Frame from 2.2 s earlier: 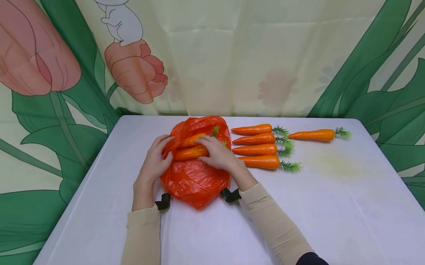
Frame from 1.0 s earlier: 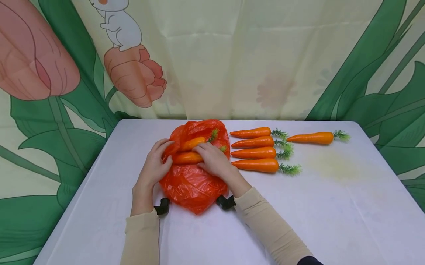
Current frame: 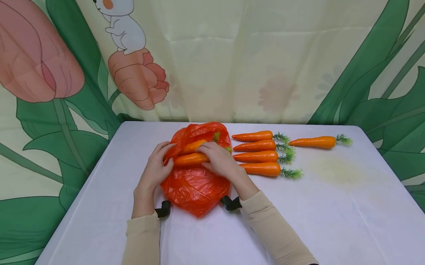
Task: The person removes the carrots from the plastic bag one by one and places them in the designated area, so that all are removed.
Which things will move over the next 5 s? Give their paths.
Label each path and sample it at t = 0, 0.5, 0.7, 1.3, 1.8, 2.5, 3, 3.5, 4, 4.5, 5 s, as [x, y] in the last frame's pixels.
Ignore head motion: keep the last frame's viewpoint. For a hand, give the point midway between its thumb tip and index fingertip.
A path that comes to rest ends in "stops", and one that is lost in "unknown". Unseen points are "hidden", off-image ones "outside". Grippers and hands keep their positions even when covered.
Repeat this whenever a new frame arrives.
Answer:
orange carrot with green top: [194, 158] [204, 151] [208, 150] [233, 146] [254, 146] [279, 142] [293, 141] [309, 143] [316, 145] [321, 151] [321, 155]
right hand: [200, 157] [213, 151] [219, 150] [244, 147] [266, 147] [289, 144] [304, 142] [320, 144] [331, 147] [334, 152] [333, 155]

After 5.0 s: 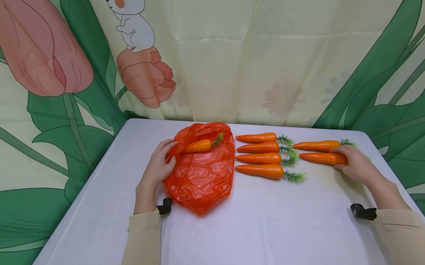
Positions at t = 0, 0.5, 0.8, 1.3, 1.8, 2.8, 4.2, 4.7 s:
right hand: [337, 160] [342, 160] [341, 159] [342, 156] [324, 148] [277, 141] [217, 144] [209, 142]

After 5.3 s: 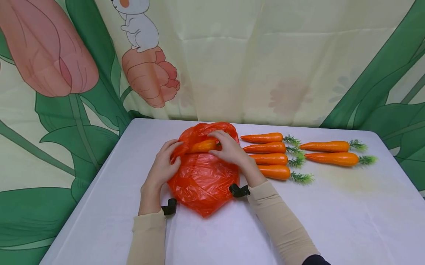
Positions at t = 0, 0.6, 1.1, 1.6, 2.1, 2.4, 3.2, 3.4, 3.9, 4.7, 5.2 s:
orange carrot with green top: [202, 146] [202, 147] [202, 148] [203, 149] [203, 150] [205, 149] [224, 143] [233, 143] [253, 144] [291, 148] [310, 153]
right hand: [210, 143] [208, 145] [207, 147] [209, 148] [209, 148] [213, 146] [236, 142] [244, 143] [266, 144] [304, 149] [324, 155]

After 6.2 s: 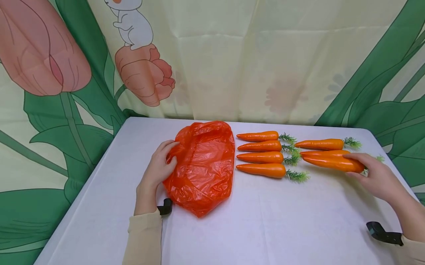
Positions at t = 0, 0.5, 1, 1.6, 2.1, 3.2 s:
orange carrot with green top: [335, 163] [335, 170] [333, 172] [332, 171] [330, 169] [329, 168]
right hand: [349, 165] [350, 171] [347, 174] [349, 174] stops

